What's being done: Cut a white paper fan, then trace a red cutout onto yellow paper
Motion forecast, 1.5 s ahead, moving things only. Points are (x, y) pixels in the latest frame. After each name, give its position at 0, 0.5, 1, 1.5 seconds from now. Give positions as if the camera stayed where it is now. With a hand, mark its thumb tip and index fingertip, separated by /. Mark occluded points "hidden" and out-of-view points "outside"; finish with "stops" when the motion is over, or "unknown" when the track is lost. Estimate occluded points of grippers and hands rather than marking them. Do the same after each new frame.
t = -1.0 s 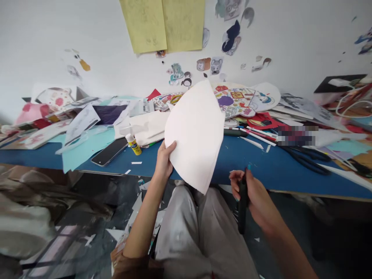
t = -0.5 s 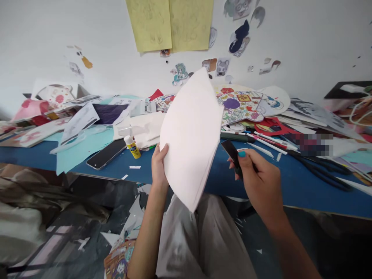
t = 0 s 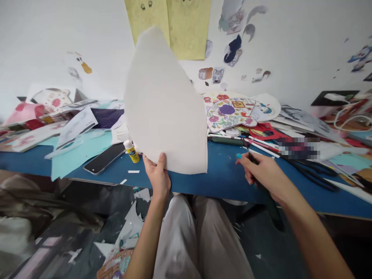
white fan-shaped paper board: (163, 109) (208, 155) (200, 167) (203, 166)
large dark green utility knife: (266, 194) (273, 169) (281, 161) (270, 170)
left hand: (164, 151)/(149, 143) (182, 146)/(178, 138) (140, 171)/(146, 166) (164, 189)/(165, 182)
right hand: (234, 154)/(237, 164) (235, 148)/(234, 147) (253, 139)/(259, 144) (234, 154)/(238, 151)

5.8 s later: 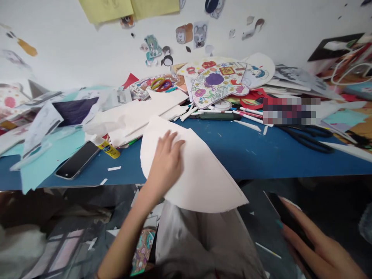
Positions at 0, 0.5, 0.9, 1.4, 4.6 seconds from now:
white fan-shaped paper board: (189, 169) (200, 165) (192, 181) (198, 173) (193, 175)
large dark green utility knife: (271, 210) (301, 160) (269, 139) (236, 122) hidden
left hand: (180, 151)/(185, 140) (208, 125)/(200, 132) (185, 135)/(181, 138) (236, 147)/(218, 143) (231, 150)/(223, 143)

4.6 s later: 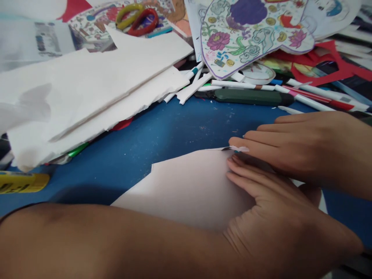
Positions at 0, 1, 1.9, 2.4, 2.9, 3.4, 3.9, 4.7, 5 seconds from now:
white fan-shaped paper board: (203, 209) (203, 209) (203, 209) (203, 209) (203, 209) (193, 227) stops
large dark green utility knife: hidden (332, 146) outside outside outside outside stops
left hand: (301, 191)/(269, 161) (310, 187)/(265, 162) (312, 192)/(261, 168) (313, 191)/(256, 169) (285, 150)/(290, 129) (345, 122)/(313, 132) (322, 123)/(297, 134) (317, 135)/(274, 140) (286, 125)/(273, 144)

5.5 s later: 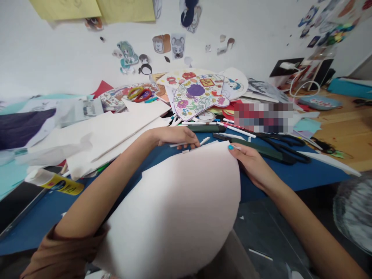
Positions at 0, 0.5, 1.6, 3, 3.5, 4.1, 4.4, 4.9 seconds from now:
white fan-shaped paper board: (176, 211) (177, 213) (174, 207) (186, 188) (184, 187) (183, 194) (186, 196) (187, 201)
left hand: (199, 141)/(198, 147) (219, 146)/(210, 148) (223, 139)/(214, 144) (220, 146)/(221, 144) (208, 128)/(206, 132) (199, 147)/(198, 152) (203, 142)/(203, 147) (229, 147)/(217, 148)
right hand: (226, 147)/(220, 151) (217, 152)/(212, 153) (222, 142)/(222, 150) (235, 142)/(233, 148) (232, 143)/(231, 151) (231, 144)/(232, 152) (233, 143)/(231, 150) (228, 145)/(229, 152)

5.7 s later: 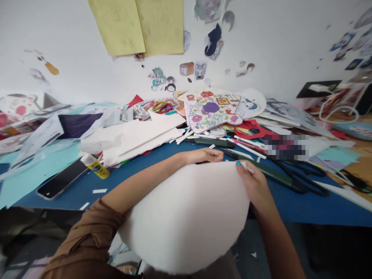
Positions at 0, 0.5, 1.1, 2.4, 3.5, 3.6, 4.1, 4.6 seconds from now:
white fan-shaped paper board: (187, 214) (187, 204) (187, 207) (189, 205) (186, 204) (185, 207) (191, 205) (185, 205)
left hand: (228, 160)/(214, 161) (226, 155)/(216, 162) (227, 160)/(216, 166) (218, 160)/(206, 163) (217, 161)/(212, 166) (217, 161)/(211, 167) (222, 156)/(211, 163) (229, 160)/(225, 163)

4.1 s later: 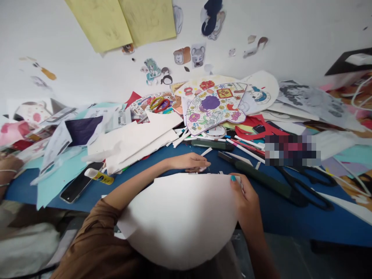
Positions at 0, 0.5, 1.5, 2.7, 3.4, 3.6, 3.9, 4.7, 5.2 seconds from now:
white fan-shaped paper board: (180, 217) (175, 217) (174, 219) (177, 223) (177, 220) (176, 221) (177, 223) (182, 220) outside
left hand: (213, 167)/(202, 172) (220, 170)/(217, 173) (220, 175)/(220, 177) (192, 177)/(193, 182) (187, 178)/(187, 182) (187, 181)/(186, 183) (186, 183)/(188, 185) (192, 184)/(195, 189) (181, 156)/(181, 161)
right hand: (231, 176)/(225, 180) (228, 176)/(222, 181) (228, 177)/(224, 182) (226, 179)/(224, 183) (228, 180)/(226, 188) (228, 179)/(226, 187) (227, 179)/(226, 189) (232, 184)/(226, 185) (283, 241)/(255, 231)

